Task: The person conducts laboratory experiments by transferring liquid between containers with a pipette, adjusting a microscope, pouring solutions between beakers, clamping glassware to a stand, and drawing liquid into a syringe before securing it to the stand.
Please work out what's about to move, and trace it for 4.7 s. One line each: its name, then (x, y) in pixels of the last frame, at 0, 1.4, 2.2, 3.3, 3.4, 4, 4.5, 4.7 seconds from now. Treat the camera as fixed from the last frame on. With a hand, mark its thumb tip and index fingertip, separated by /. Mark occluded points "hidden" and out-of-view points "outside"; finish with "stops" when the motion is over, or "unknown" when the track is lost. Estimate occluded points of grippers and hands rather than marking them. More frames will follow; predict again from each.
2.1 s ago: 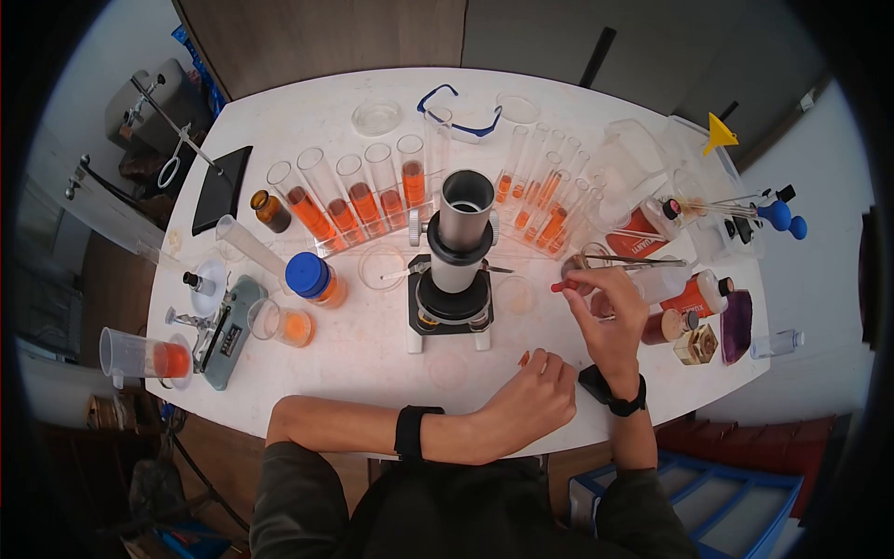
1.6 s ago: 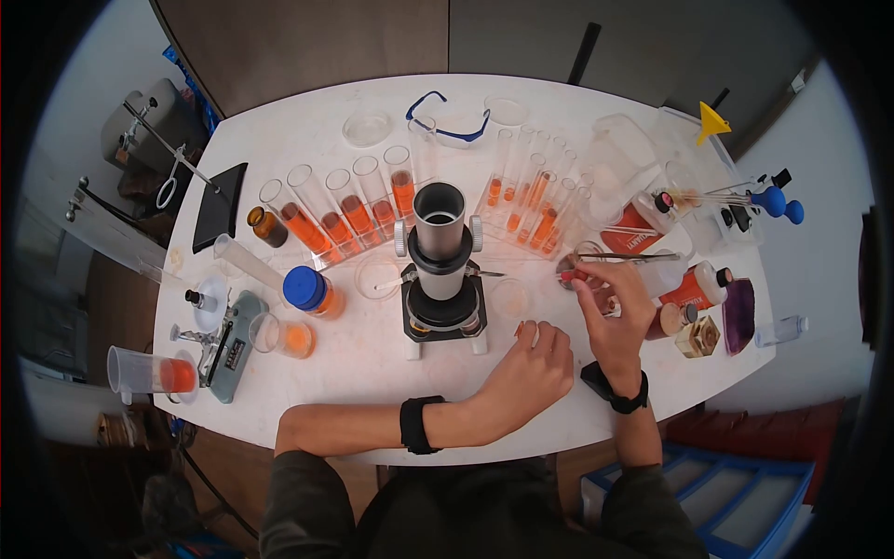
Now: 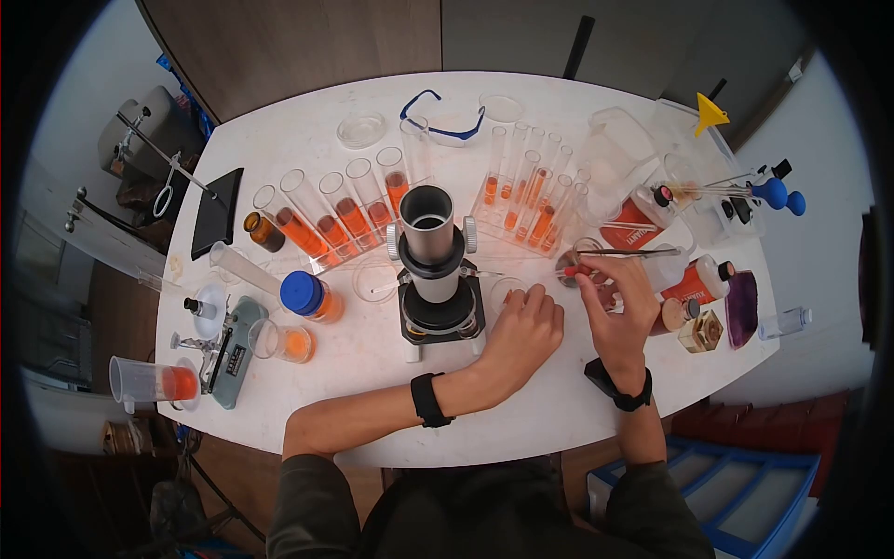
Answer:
left hand: (531, 326)/(537, 317) (529, 337)/(539, 317) (488, 407)/(504, 387) (502, 378)/(513, 358) (503, 363)/(521, 333) (518, 328)/(535, 285) (513, 326)/(535, 282) (510, 325)/(532, 283)
right hand: (580, 275)/(585, 261) (579, 274)/(585, 260) (569, 281)/(573, 266) stops

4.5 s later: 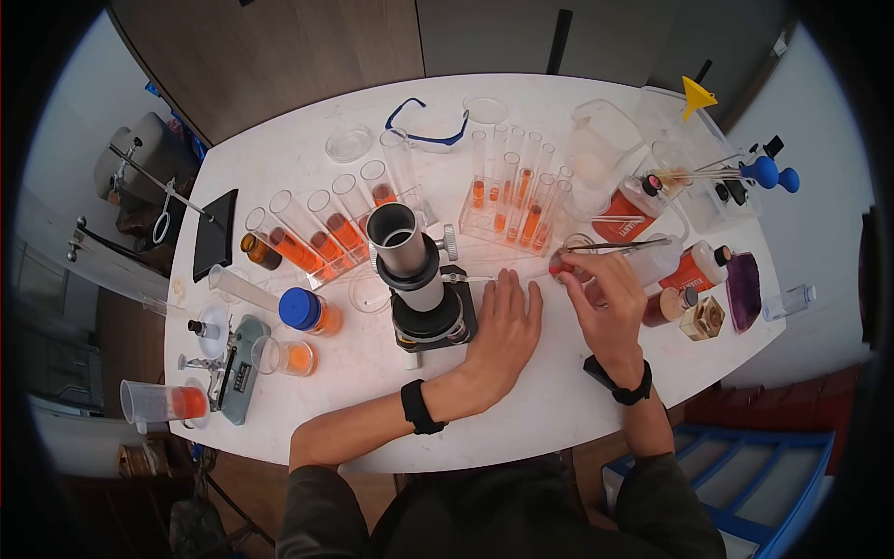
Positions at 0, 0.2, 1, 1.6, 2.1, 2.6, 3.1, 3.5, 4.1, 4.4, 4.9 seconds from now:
glass dropper with red bulb: (550, 271) (551, 271) (552, 271) (550, 273) (546, 276) (546, 276) (546, 276) (546, 276) (554, 269) (590, 224) (589, 142)
left hand: (509, 328)/(527, 282) (506, 326)/(524, 283) (526, 354)/(547, 316) (520, 362)/(548, 314) (521, 360)/(545, 314) (520, 361)/(543, 315) (521, 361)/(541, 319) (521, 362)/(541, 320) (535, 416)/(560, 376) (467, 384)/(471, 365) (377, 295)/(354, 249)

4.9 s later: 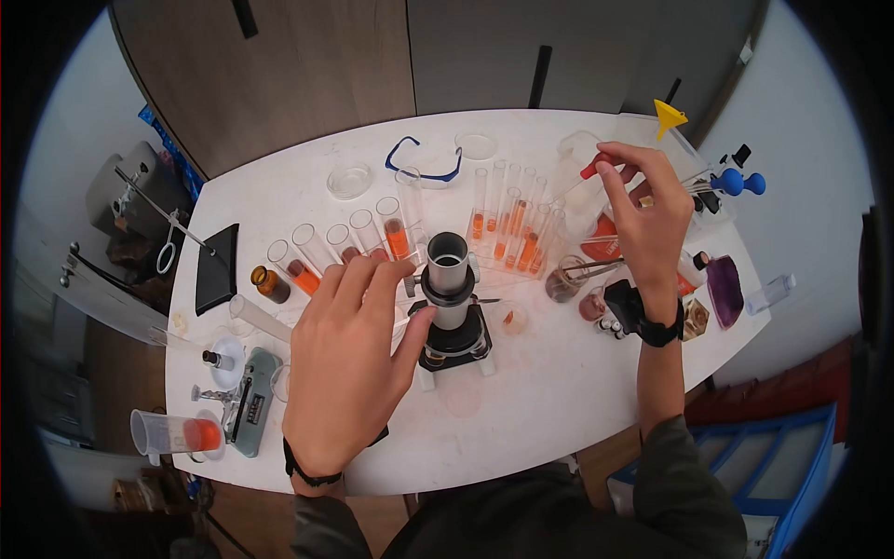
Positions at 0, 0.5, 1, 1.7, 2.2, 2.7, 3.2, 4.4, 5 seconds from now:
glass dropper with red bulb: (583, 176) (565, 187) (545, 204) (596, 208) (530, 294) (525, 304) (518, 307) (520, 310) (526, 297)
left hand: (418, 313)/(397, 274) (427, 321)/(407, 277) (425, 323)/(406, 274) (422, 324)/(406, 278) (422, 330)/(403, 284) stops
right hand: (603, 166)/(603, 149) (579, 175)/(578, 158) (550, 190)/(549, 178) (623, 202)/(625, 181) (544, 286)/(541, 272) (534, 298)/(535, 284) (527, 301)/(528, 290) (528, 305)/(528, 292) (536, 290)/(532, 274)

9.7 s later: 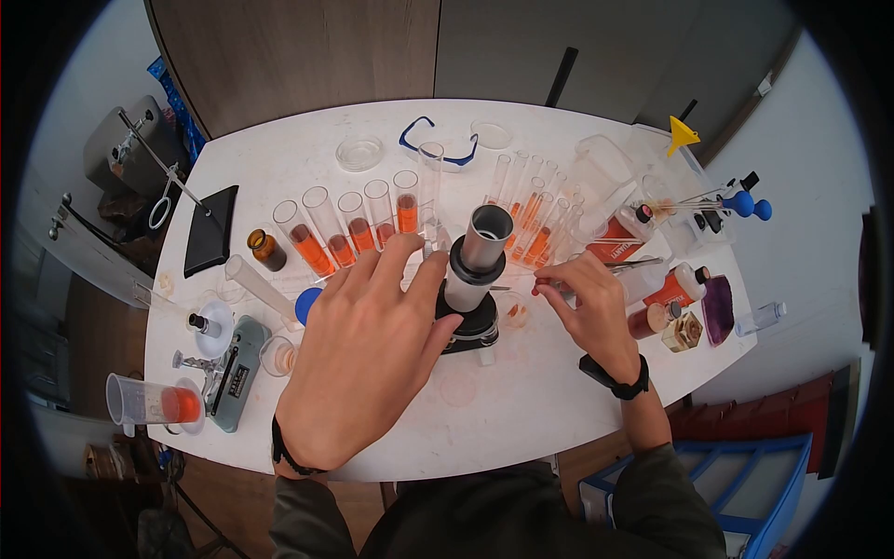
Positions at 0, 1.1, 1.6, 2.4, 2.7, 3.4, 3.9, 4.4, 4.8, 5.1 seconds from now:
glass dropper with red bulb: (534, 293) (522, 286) (531, 282) (536, 281) (603, 229) (582, 192) (571, 203) stops
right hand: (539, 289)/(544, 277) (529, 285)/(535, 273) (539, 279)/(543, 266) (552, 275)/(551, 264) (619, 232)/(626, 217) (595, 184)/(599, 169) (583, 202)/(588, 182) (546, 331)/(559, 310) (530, 339)/(546, 320) (529, 337)/(542, 321)

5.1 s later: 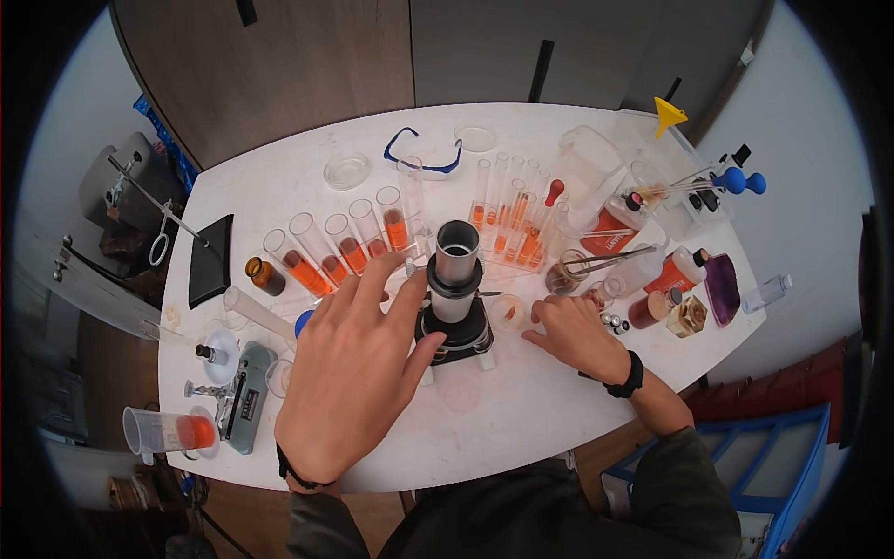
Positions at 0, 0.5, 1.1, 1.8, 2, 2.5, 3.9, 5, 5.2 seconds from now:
glass dropper with red bulb: (550, 203) (550, 203) (550, 203) (550, 203) (550, 203) (550, 203) (559, 185) (545, 193) (567, 182)
right hand: (528, 338)/(540, 321) (528, 336)/(540, 320) (529, 336)/(541, 318) (527, 334)/(540, 320) (527, 334)/(540, 320) (528, 336)/(541, 320) (555, 189)/(556, 178) (548, 189)/(553, 182) (564, 170)/(568, 158)

